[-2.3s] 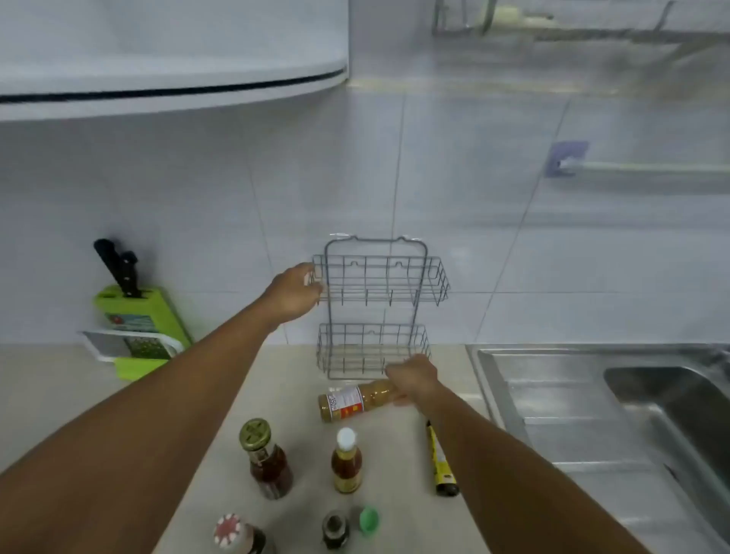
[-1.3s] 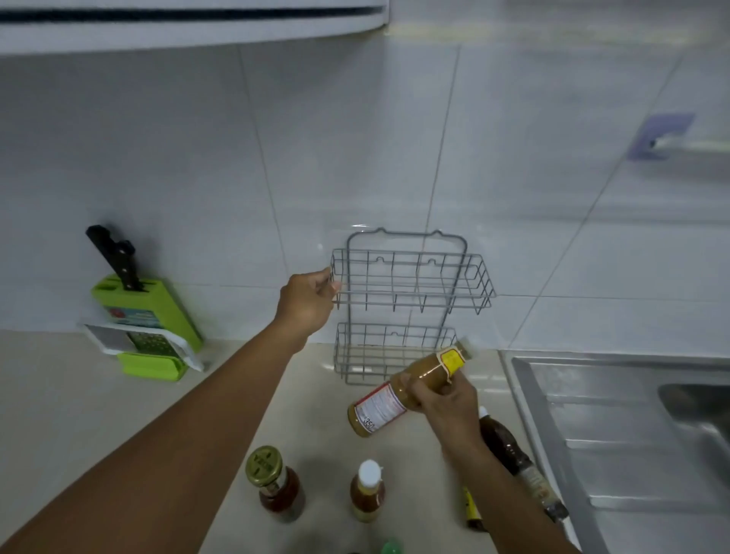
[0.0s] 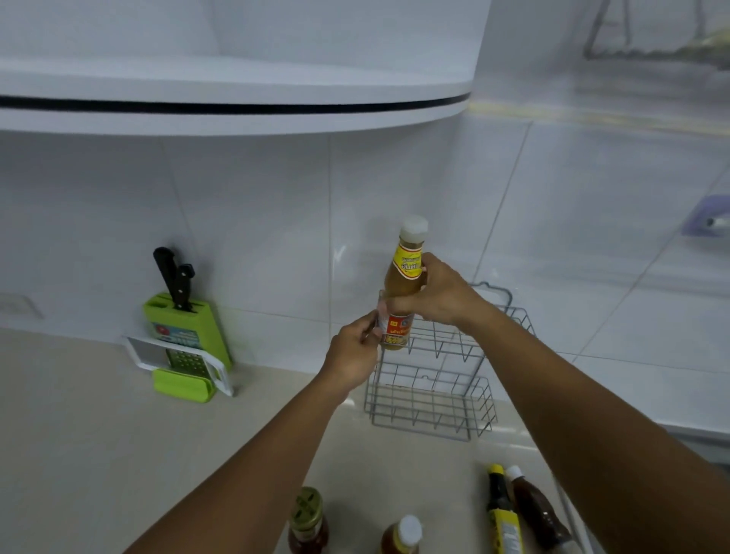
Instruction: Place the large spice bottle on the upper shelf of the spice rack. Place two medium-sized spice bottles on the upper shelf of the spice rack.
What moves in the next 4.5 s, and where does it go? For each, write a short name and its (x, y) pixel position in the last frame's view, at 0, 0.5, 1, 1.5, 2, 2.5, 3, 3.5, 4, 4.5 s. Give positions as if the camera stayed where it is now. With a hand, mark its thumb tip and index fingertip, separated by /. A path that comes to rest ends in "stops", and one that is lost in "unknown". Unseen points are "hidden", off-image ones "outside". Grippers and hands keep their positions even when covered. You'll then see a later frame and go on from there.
dark Maggi bottle with yellow cap: (503, 516) (503, 516) (503, 516) (522, 553) (511, 538) (578, 370) (474, 283) (451, 310) (435, 310) (433, 307)
dark brown sauce bottle with white cap: (541, 514) (541, 514) (541, 514) (555, 529) (569, 536) (638, 388) (516, 279) (481, 306) (465, 305) (466, 303)
left hand: (380, 324)/(384, 307) (381, 324)/(386, 309) (501, 378)/(491, 362) (542, 531)/(521, 512) outside/(499, 508) (605, 363)/(577, 347) (488, 299)/(482, 259) (481, 292)/(461, 282) (438, 281)/(444, 271) (453, 282)/(460, 228)
right hand: (383, 309)/(402, 275) (386, 320)/(403, 283) (506, 374)/(501, 357) (556, 533)/(557, 509) (571, 552)/(571, 538) (637, 383)/(603, 383) (499, 299)/(507, 281) (470, 335)/(477, 304) (461, 334)/(464, 304) (462, 341)/(468, 301)

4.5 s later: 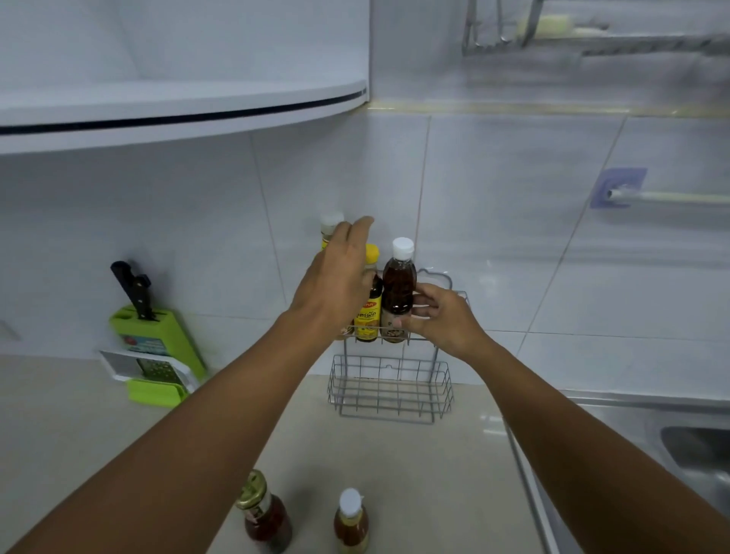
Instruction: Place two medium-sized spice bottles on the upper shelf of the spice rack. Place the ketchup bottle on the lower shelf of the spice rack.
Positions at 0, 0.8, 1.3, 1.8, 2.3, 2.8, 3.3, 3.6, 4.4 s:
ketchup bottle with gold lid: (265, 515) (265, 515) (257, 498) (221, 496) (284, 418) (294, 420) (324, 396) (363, 380) (340, 366)
left hand: (368, 269)/(371, 219) outside/(250, 495) (249, 546)/(264, 505) (192, 541)/(243, 515) (281, 462)/(277, 425) (299, 460)/(309, 414) (330, 437)/(320, 377) (304, 418)/(306, 383) (318, 413)/(336, 381)
right hand: (394, 326)/(402, 289) (240, 518)/(228, 465) (238, 493)/(241, 458) (276, 399)/(255, 397) (319, 344)/(302, 350) (345, 350)/(338, 366) (318, 394)/(328, 388) (362, 385)/(372, 382) (334, 376)/(338, 364)

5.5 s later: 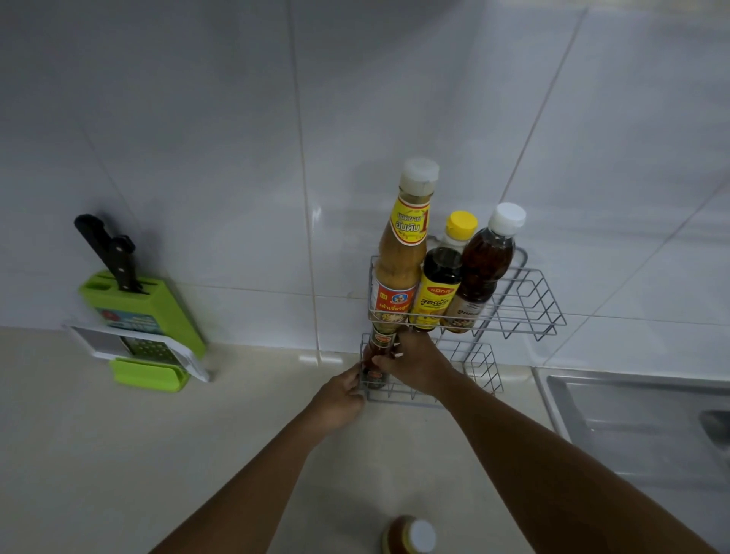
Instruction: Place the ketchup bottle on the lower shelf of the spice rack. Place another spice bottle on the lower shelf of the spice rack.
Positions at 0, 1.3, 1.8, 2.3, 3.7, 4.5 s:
small chili sauce bottle with white cap: (409, 537) (409, 537) (408, 495) (457, 445) (477, 395) (426, 364)
left hand: (354, 403)/(368, 362) (366, 482)/(388, 441) outside/(439, 471) (471, 524)/(469, 470) (479, 460)/(465, 379) (373, 401)/(375, 372)
right hand: (377, 364)/(379, 332) (409, 547)/(397, 501) (454, 532)/(456, 496) (530, 412)/(499, 423) (467, 395)/(462, 403) (421, 366)/(435, 356)

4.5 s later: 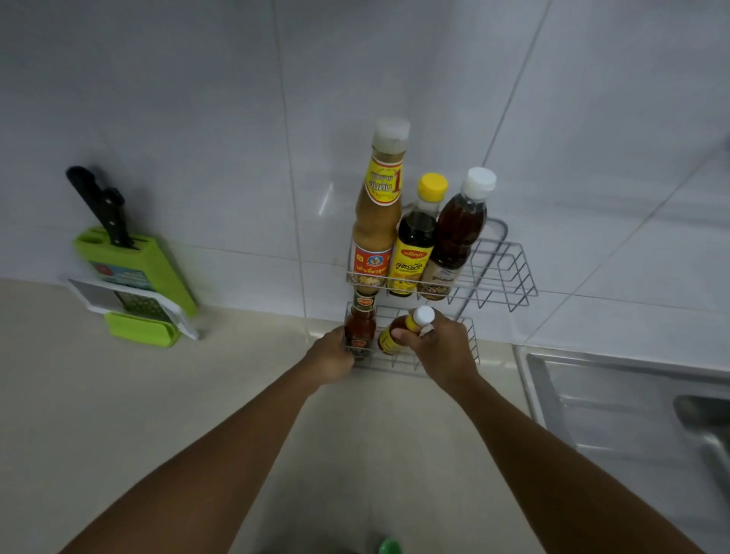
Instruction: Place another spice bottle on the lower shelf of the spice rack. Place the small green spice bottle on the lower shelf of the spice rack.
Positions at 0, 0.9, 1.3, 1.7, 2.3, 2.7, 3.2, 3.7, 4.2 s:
small chili sauce bottle with white cap: (404, 331) (390, 332) stops
small dark bottle with green label: outside outside outside outside outside (410, 548) outside outside (438, 494)
green bottle cap: (390, 547) (390, 547) (390, 547) (390, 547) outside (458, 535) outside outside hidden
left hand: (350, 363)/(356, 338) (346, 364)/(347, 343) (348, 368)/(363, 348) outside/(376, 463) outside outside/(431, 518) outside/(440, 553) outside (429, 539)/(443, 486)
right hand: (397, 332)/(411, 322) (379, 336)/(396, 317) (409, 366)/(425, 333) (408, 541)/(386, 496) outside outside/(446, 521) outside outside (474, 453)/(467, 502)

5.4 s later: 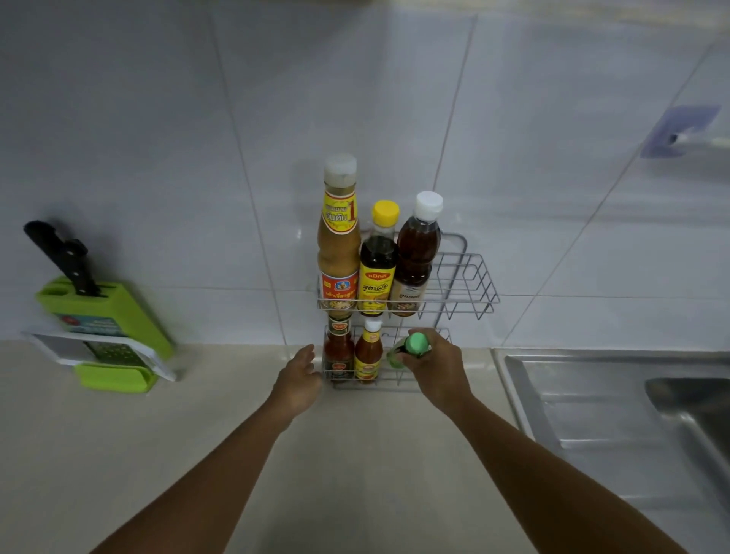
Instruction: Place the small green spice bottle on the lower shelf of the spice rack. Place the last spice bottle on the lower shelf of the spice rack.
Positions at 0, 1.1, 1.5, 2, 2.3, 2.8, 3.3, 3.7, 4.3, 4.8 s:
small dark bottle with green label: (407, 352) (393, 360) stops
green bottle cap: (417, 343) (397, 343) stops
dark sauce bottle with red-and-white cap: outside outside outside outside outside outside outside outside (470, 355) (428, 344)
left hand: (314, 381)/(312, 349) (319, 388)/(327, 364) (253, 466)/(290, 438) outside outside outside/(288, 549) outside/(332, 536) (411, 541)/(382, 464) (322, 397)/(325, 367) (332, 394)/(325, 356)
right hand: (401, 357)/(410, 342) (414, 389)/(423, 354) (392, 457)/(374, 421) outside outside (358, 470)/(359, 499) (388, 458)/(388, 489) (401, 465)/(390, 452) (456, 350)/(465, 342) (429, 346)/(433, 335)

